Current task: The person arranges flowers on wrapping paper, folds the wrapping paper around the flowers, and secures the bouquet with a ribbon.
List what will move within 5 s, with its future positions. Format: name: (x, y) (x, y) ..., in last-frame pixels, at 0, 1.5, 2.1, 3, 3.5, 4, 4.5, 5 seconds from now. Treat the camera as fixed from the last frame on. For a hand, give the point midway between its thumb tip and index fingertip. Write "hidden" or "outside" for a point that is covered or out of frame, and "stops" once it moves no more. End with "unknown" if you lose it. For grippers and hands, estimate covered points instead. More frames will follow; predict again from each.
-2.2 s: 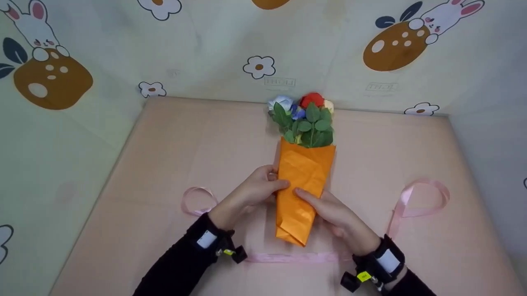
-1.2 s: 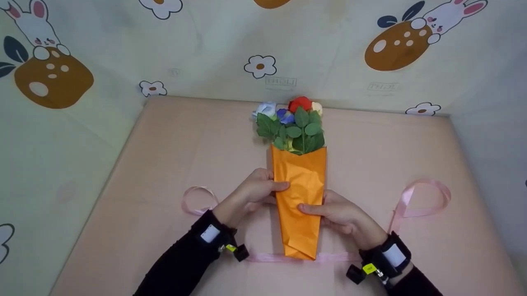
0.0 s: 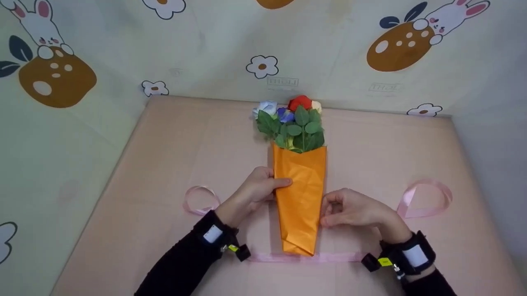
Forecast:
pink satin ribbon: (305, 258) (298, 209) stops
left hand: (289, 184) (281, 188) (255, 217) (234, 210) (225, 202) (222, 197) (227, 177) (242, 147)
right hand: (317, 225) (320, 209) (340, 226) (363, 216) (368, 215) (371, 210) (385, 193) (370, 170)

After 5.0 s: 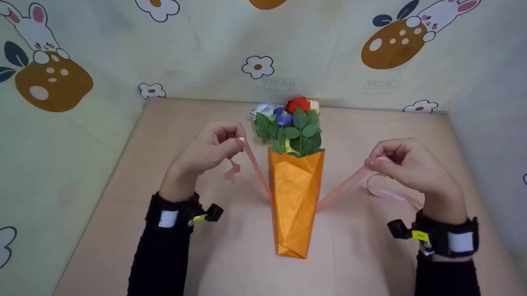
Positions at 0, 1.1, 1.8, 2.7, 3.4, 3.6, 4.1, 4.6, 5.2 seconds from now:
pink satin ribbon: (296, 206) (295, 207) (296, 207) (296, 204) (317, 201) (319, 196) (317, 186) (307, 175) (306, 171)
left hand: (238, 148) (244, 148) (257, 157) (282, 153) (325, 172) (325, 180) (317, 177) (300, 168) (301, 161)
right hand: (366, 167) (332, 163) (330, 164) (343, 167) (337, 179) (331, 167) (316, 147) (312, 154) (331, 156)

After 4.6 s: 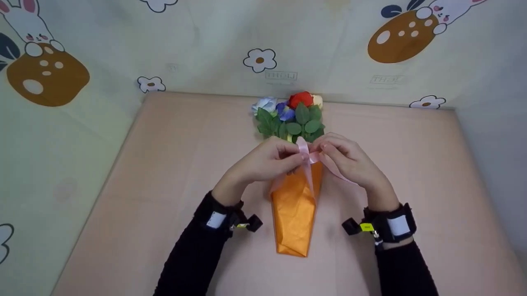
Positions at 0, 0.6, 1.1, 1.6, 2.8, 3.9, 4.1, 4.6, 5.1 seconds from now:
pink satin ribbon: (310, 173) (309, 169) (308, 165) (308, 162) (312, 167) (318, 172) (318, 172) (319, 172) (312, 174)
left hand: (302, 166) (303, 159) (302, 144) (302, 145) (305, 159) (291, 187) (288, 182) (273, 170) (269, 150)
right hand: (314, 151) (335, 154) (325, 150) (319, 154) (310, 165) (319, 160) stops

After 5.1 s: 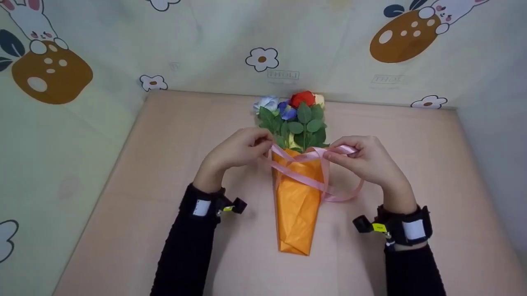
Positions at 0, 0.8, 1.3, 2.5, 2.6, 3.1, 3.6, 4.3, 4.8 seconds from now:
pink satin ribbon: (314, 173) (297, 193) (298, 202) (299, 209) (299, 208) (299, 204) stops
left hand: (271, 149) (221, 179) (190, 200) (271, 213) (270, 213) (272, 209) (269, 209) (247, 212) (236, 210)
right hand: (322, 158) (356, 199) (376, 221) (319, 213) (318, 213) (318, 212) (320, 212) (341, 212) (356, 211)

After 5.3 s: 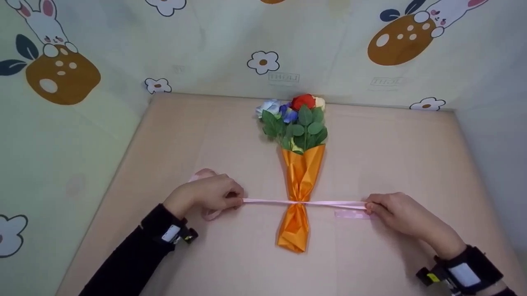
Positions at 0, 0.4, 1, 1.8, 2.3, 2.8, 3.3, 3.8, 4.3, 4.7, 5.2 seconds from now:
left hand: (236, 208) (264, 207) (281, 208) (266, 212) (271, 209) (277, 177) (284, 151) (290, 145) (294, 143) (300, 149) (298, 154)
right hand: (362, 210) (339, 208) (320, 200) (360, 197) (366, 199) (351, 180) (341, 165) (345, 174) (363, 166) (372, 154) (344, 135)

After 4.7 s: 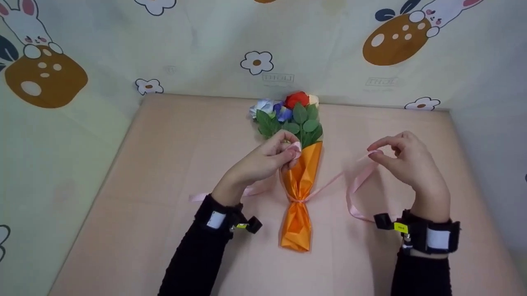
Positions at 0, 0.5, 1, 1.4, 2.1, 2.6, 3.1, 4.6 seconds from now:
left hand: (295, 152) (293, 157) (295, 160) (302, 163) (306, 168) (311, 174) (302, 171) (194, 130)
right hand: (368, 156) (339, 137) (305, 153) (311, 156) (323, 155) (323, 159) (329, 160) (337, 153)

